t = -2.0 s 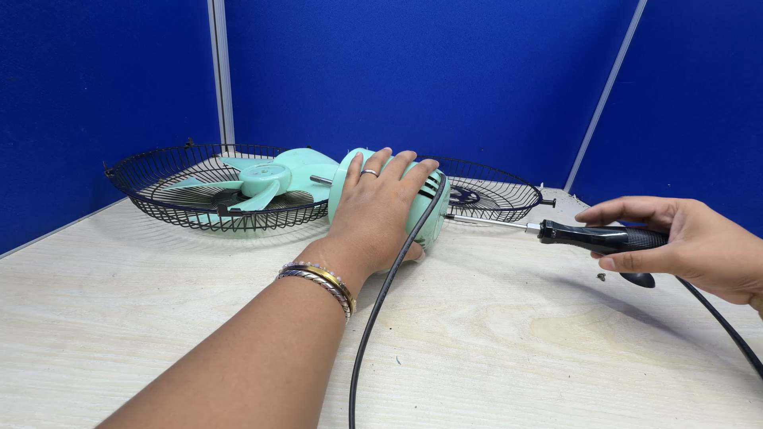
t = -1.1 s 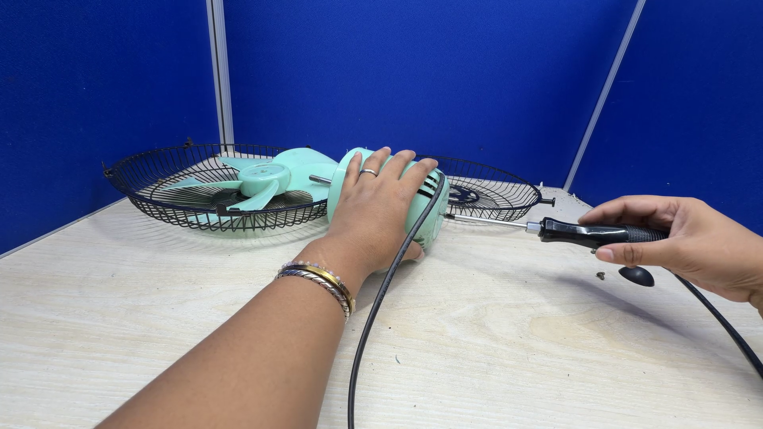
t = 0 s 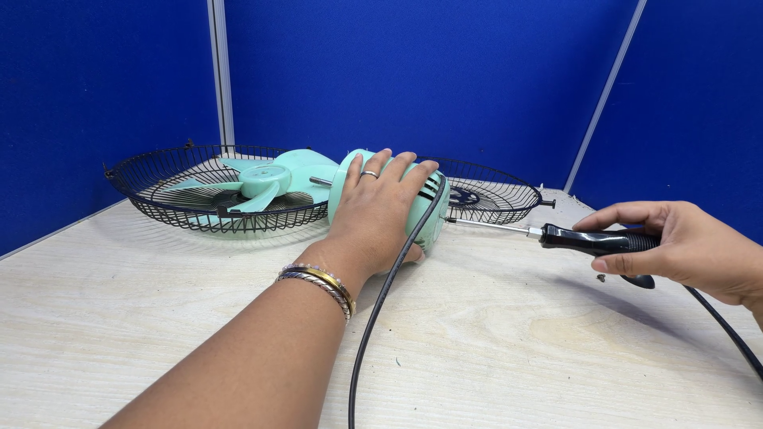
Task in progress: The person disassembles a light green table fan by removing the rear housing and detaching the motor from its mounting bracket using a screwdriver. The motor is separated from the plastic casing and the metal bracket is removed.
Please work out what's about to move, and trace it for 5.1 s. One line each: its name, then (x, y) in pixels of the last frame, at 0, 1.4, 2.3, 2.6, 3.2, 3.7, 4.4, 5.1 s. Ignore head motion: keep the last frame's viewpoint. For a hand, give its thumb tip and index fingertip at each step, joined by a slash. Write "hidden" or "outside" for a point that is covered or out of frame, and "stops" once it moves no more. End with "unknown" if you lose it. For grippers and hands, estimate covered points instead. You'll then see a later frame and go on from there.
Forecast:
black-handled screwdriver: (572, 240) (584, 216) (492, 225) (579, 225) (606, 229) (550, 255) (533, 252) (610, 258)
light green plastic motor housing: (391, 203) (391, 197) (394, 201) (390, 199) (389, 200) (392, 198) (436, 212) (446, 216)
metal fan motor: (322, 181) (324, 178) (325, 182) (322, 181) (321, 180) (351, 194) (394, 213) (402, 213)
small silver screw: (451, 219) hidden (449, 220) (551, 247) (597, 277) hidden hidden hidden
left hand: (423, 261)/(443, 162) (447, 242)/(462, 171) (431, 262)/(440, 164) (433, 253)/(439, 161) (442, 254)/(438, 156) (434, 216)/(346, 153) (380, 165)/(381, 165) (412, 241)/(395, 180)
right hand: (596, 270)/(592, 237) (599, 237)/(594, 235) (460, 217)/(465, 228) (560, 247)/(570, 248) (585, 249)/(599, 253) (544, 277)/(541, 262) (533, 269)/(530, 244) (510, 186)/(511, 182)

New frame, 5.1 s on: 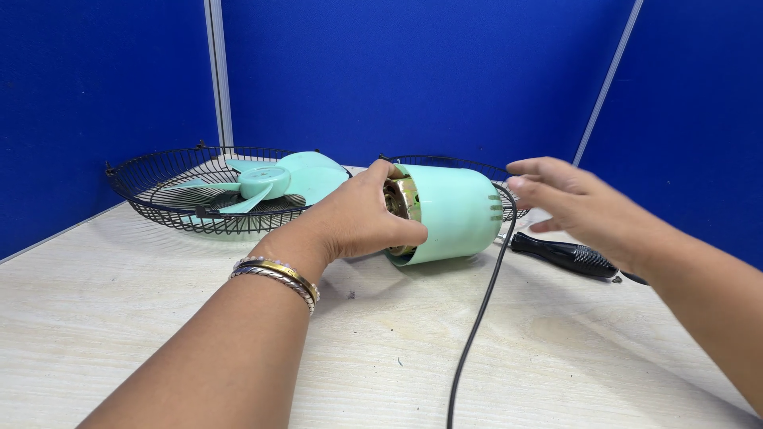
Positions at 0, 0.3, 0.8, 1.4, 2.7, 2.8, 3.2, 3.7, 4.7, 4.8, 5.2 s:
light green plastic motor housing: (446, 213) (452, 215) (475, 213) (515, 201) (466, 204) (450, 201) (430, 204) (470, 199) (460, 152) stops
metal fan motor: (402, 211) (405, 209) (423, 208) (430, 185) (386, 81) (384, 70) (419, 108) (436, 91) (438, 161) (434, 170) (448, 192)
left hand: (412, 238)/(394, 178) (416, 257)/(381, 209) (440, 252)/(416, 195) (422, 214)/(402, 183) (371, 104)/(379, 120) (365, 97)/(380, 105) (416, 128)/(404, 130) (418, 120)/(426, 127) (432, 169)/(421, 183) (433, 179)/(416, 189) (449, 210)/(430, 204)
right hand: (509, 181)/(511, 178) (490, 200)/(480, 216) (515, 178)/(494, 198) (556, 171)/(526, 200) (499, 188)/(520, 184) (493, 198)/(507, 188) (467, 226)/(471, 188) (462, 238)/(484, 182) (499, 205)/(494, 177) (508, 199)/(498, 175) (510, 183)/(491, 202)

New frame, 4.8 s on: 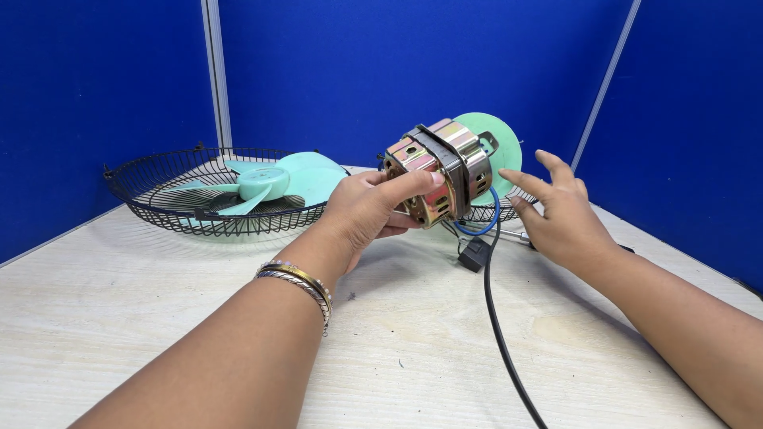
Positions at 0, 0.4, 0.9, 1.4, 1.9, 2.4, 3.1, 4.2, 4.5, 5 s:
black-handled screwdriver: (519, 240) (519, 240) (519, 240) (519, 240) (519, 240) (519, 240) (609, 202) (641, 163) (640, 166) (619, 168)
metal fan motor: (436, 172) (450, 193) (470, 212) (465, 210) (462, 221) (457, 219) (457, 219) (452, 215) (453, 216) (444, 211)
left hand: (436, 180)/(418, 190) (451, 212)/(432, 205) (456, 280)/(439, 192) (460, 281)/(436, 159) (460, 285)/(460, 175) (459, 285)/(451, 181) (462, 285)/(450, 178) (459, 279)/(438, 174) (460, 280)/(441, 175) (450, 273)/(430, 174)
right hand: (510, 201)/(500, 176) (512, 185)/(493, 203) (491, 237)/(491, 206) (471, 267)/(474, 168) (469, 274)/(466, 178) (573, 252)/(584, 225) (667, 186)/(659, 188) (749, 142)/(718, 157) (749, 142)/(709, 162) (708, 151)/(678, 159)

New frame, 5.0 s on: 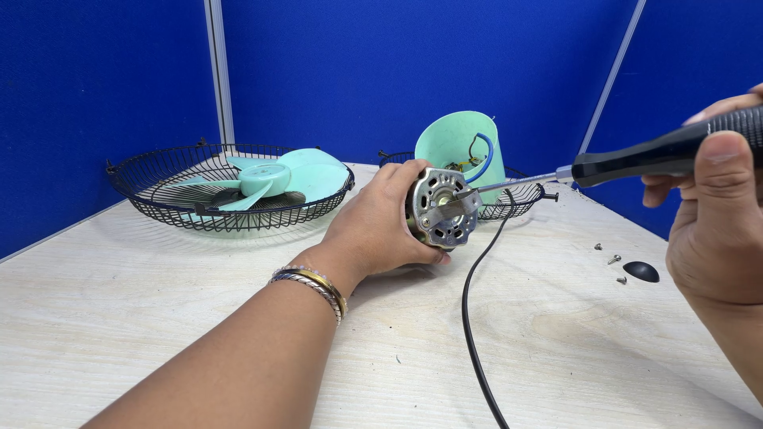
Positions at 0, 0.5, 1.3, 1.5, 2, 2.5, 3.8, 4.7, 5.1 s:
black-handled screwdriver: (620, 163) (622, 160) (613, 158) (614, 157) (612, 154) (615, 144) (616, 143) (617, 139) (615, 148)
left hand: (449, 271)/(429, 170) (442, 267)/(427, 171) (440, 264)/(424, 168) (440, 265)/(424, 168) (440, 262)/(421, 166) stops
right hand: (712, 146)/(680, 155) (700, 149)/(665, 145) (699, 145)/(684, 139) (708, 145)/(689, 119) (711, 147)/(677, 149) (694, 143)/(684, 140) (689, 146)/(678, 153) (712, 118)/(722, 85) (692, 131)/(665, 154)

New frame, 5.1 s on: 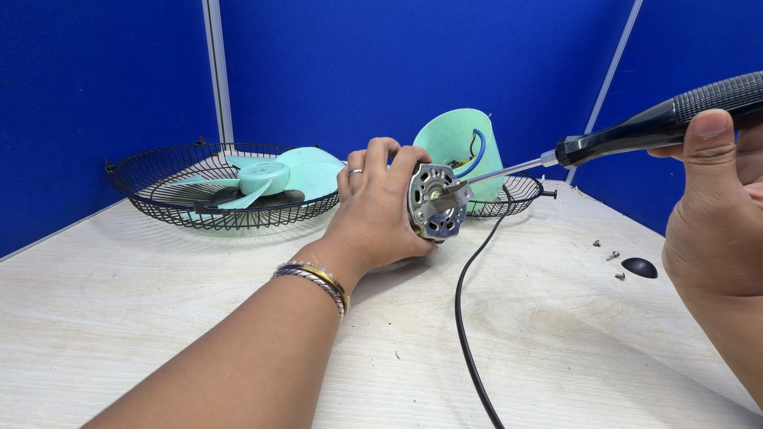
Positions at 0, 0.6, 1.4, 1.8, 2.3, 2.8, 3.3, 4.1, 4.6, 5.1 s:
right hand: (688, 127)/(662, 151) (693, 139)/(695, 125) (672, 136)/(716, 103) (685, 128)/(724, 91) (688, 129)/(713, 108) (692, 128)/(719, 100) (680, 133)/(730, 101) (690, 130)/(703, 100) (708, 128)/(679, 141) (693, 144)/(677, 157)

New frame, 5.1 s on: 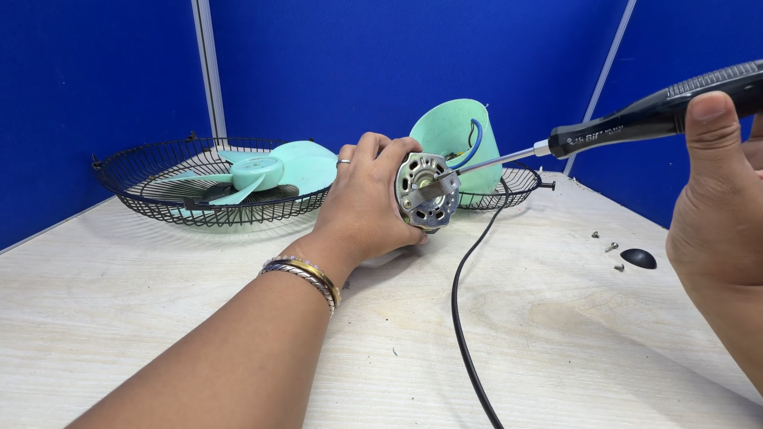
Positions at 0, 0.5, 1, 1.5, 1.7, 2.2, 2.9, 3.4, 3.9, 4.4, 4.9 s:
black-handled screwdriver: (602, 131) (600, 128) (602, 121) (603, 125) (600, 124) (597, 122) (595, 131) (584, 136) stops
left hand: (431, 248)/(423, 154) (429, 247)/(420, 152) (428, 247)/(419, 152) (425, 247)/(418, 150) (427, 247)/(419, 151) (424, 247)/(417, 151) (424, 249)/(416, 150) (423, 243)/(404, 148) stops
right hand: (694, 131)/(677, 145) (712, 102)/(732, 52) (719, 105)/(733, 66) (689, 108)/(726, 78) (692, 112)/(735, 69) (705, 109)/(717, 75) (675, 113)/(724, 75) (682, 121)/(720, 77) (672, 128)/(734, 74) (658, 124)/(735, 79) (661, 120)/(721, 83)

